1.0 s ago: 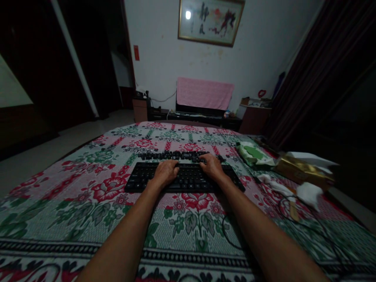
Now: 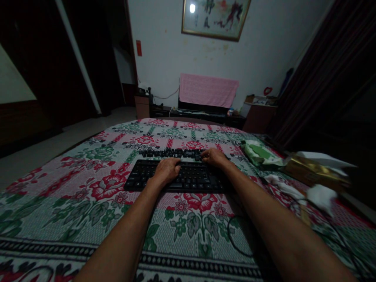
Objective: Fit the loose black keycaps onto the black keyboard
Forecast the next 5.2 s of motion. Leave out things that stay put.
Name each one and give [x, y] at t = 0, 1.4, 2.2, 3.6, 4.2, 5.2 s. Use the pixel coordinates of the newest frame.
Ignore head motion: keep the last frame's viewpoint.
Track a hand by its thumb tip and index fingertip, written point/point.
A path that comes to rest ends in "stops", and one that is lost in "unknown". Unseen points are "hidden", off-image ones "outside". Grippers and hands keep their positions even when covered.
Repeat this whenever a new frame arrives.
black keycap: [202, 157] [203, 158] [185, 173] [186, 171] hidden hidden
left hand: [180, 166]/[181, 160] [180, 166]/[181, 161] [179, 167]/[181, 160] [185, 173]/[183, 161] [191, 169]/[190, 166] [188, 168]/[190, 165]
right hand: [204, 160]/[201, 156] [205, 159]/[205, 158] [188, 177]/[186, 176] [190, 171]/[187, 172] [211, 160]/[209, 157] [208, 160]/[206, 159]

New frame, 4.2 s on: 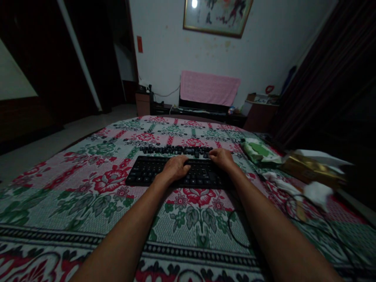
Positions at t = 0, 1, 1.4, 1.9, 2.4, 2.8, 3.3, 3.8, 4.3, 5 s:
black keycap: [209, 154] [205, 155] [198, 157] [191, 165] [192, 169] [190, 171] stops
right hand: [211, 157]/[209, 154] [207, 157]/[206, 156] [200, 158]/[199, 159] [193, 167]/[191, 163] [196, 171]/[193, 168] [193, 173]/[191, 170] stops

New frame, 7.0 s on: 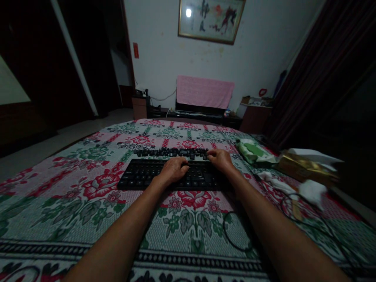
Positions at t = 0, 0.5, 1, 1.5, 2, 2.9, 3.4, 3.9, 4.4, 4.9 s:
black keycap: hidden [204, 156] [204, 156] [189, 170] [189, 171] [188, 169] [188, 169] [190, 170] stops
left hand: [187, 167]/[189, 165] [188, 168]/[189, 165] [187, 168]/[189, 165] [184, 169]/[188, 167] [184, 169]/[188, 168] [184, 169]/[188, 169] [184, 169]/[187, 169] [189, 173]/[188, 171] stops
right hand: [208, 156]/[205, 154] [207, 159]/[204, 155] [207, 158]/[204, 158] [194, 173]/[190, 172] [193, 173]/[188, 173] [191, 171]/[193, 176] [191, 171]/[194, 177] [191, 170]/[192, 175] [193, 173]/[192, 175] [193, 173]/[192, 175]

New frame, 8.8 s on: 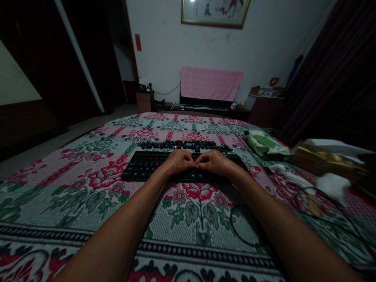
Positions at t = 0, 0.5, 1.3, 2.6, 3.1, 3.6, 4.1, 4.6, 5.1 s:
black keycap: hidden hidden hidden [214, 148] [201, 157] [197, 162] stops
right hand: [198, 166]/[195, 165] [198, 165]/[195, 165] [218, 149]/[215, 148] [216, 151]/[215, 150] [204, 160]/[202, 160] [201, 163]/[199, 167] stops

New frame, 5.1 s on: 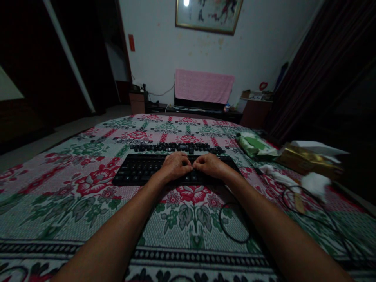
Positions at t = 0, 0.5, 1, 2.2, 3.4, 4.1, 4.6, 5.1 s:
black keycap: hidden hidden hidden [211, 150] [211, 148] [198, 163] stops
right hand: [195, 165]/[194, 169] [195, 166]/[197, 172] [194, 165]/[196, 169] [215, 152]/[212, 149] [213, 150]/[213, 152] [201, 164]/[199, 166] [202, 167]/[197, 166] [203, 167]/[199, 167]

